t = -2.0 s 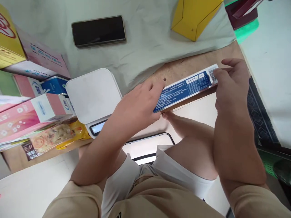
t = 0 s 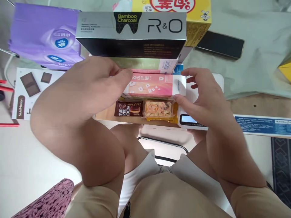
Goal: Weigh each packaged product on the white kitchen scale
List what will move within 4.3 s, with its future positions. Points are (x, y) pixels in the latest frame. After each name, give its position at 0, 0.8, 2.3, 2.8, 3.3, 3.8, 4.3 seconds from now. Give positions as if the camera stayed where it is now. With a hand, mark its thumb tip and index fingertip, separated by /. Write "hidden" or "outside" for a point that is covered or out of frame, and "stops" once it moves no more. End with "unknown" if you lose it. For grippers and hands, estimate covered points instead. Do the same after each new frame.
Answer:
pink toothpaste box: (152, 85) (171, 81) (226, 86) (226, 86) (223, 90) (218, 90) (217, 90)
left hand: (129, 72)/(121, 88) (137, 63)/(128, 71) unknown
right hand: (176, 98)/(179, 76) (194, 98)/(199, 75) (283, 76)/(283, 61) (260, 82)/(259, 69) (263, 77)/(261, 69) (260, 80)/(258, 70) (256, 84)/(253, 73)

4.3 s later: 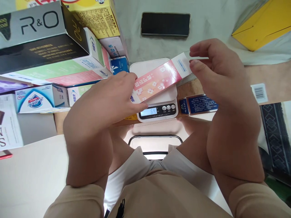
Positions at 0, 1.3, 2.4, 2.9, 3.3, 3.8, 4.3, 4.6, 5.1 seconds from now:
pink toothpaste box: (158, 80) (256, 85) (234, 92) (227, 96) stops
green toothpaste box: (80, 93) (80, 93) (80, 93) (80, 93) (80, 93) (80, 93) (101, 92) (101, 94) (78, 89)
left hand: (146, 102)/(133, 94) (207, 114)/(217, 86) (190, 111)/(204, 78) (173, 78)/(171, 79) (123, 53)/(128, 58) (84, 63)/(93, 78) (84, 66)/(89, 80) (87, 65)/(91, 77) (74, 65)/(84, 77)

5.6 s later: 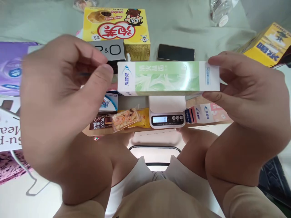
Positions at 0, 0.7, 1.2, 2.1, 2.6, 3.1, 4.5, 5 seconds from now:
green toothpaste box: (168, 78) (173, 90) (171, 89) (171, 89) (193, 77) (275, 105) (244, 106) (244, 106)
black smartphone: (176, 53) (176, 53) (176, 53) (176, 53) (176, 53) (176, 53) (177, 52) (166, 53)
right hand: (202, 93)/(206, 63) (200, 97)/(190, 75) (206, 89)/(201, 65) (198, 91)/(194, 73) (232, 72)/(232, 52) outside (184, 62)/(187, 51) unknown

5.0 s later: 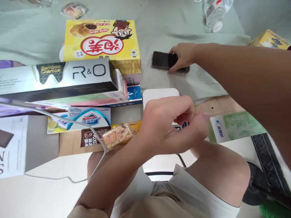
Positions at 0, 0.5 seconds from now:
black smartphone: (159, 67) (113, 90)
left hand: (202, 110)/(182, 129) (112, 114)/(93, 131)

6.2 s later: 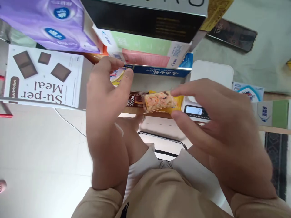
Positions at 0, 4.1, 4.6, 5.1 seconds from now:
yellow Safeguard soap box: (117, 77) (257, 80) (267, 79) (277, 82)
left hand: (128, 72)/(126, 68) (245, 90)/(257, 68) (251, 76)/(249, 67) (251, 82)/(247, 80)

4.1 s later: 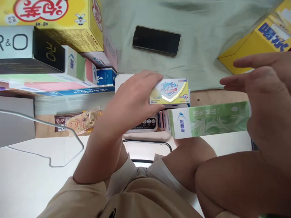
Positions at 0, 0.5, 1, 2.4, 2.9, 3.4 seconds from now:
yellow Safeguard soap box: (170, 91) (179, 89) (180, 94) (173, 99) stops
left hand: (160, 103)/(165, 81) (161, 90)/(166, 78) (165, 94)/(168, 90) (76, 110)/(91, 92) unknown

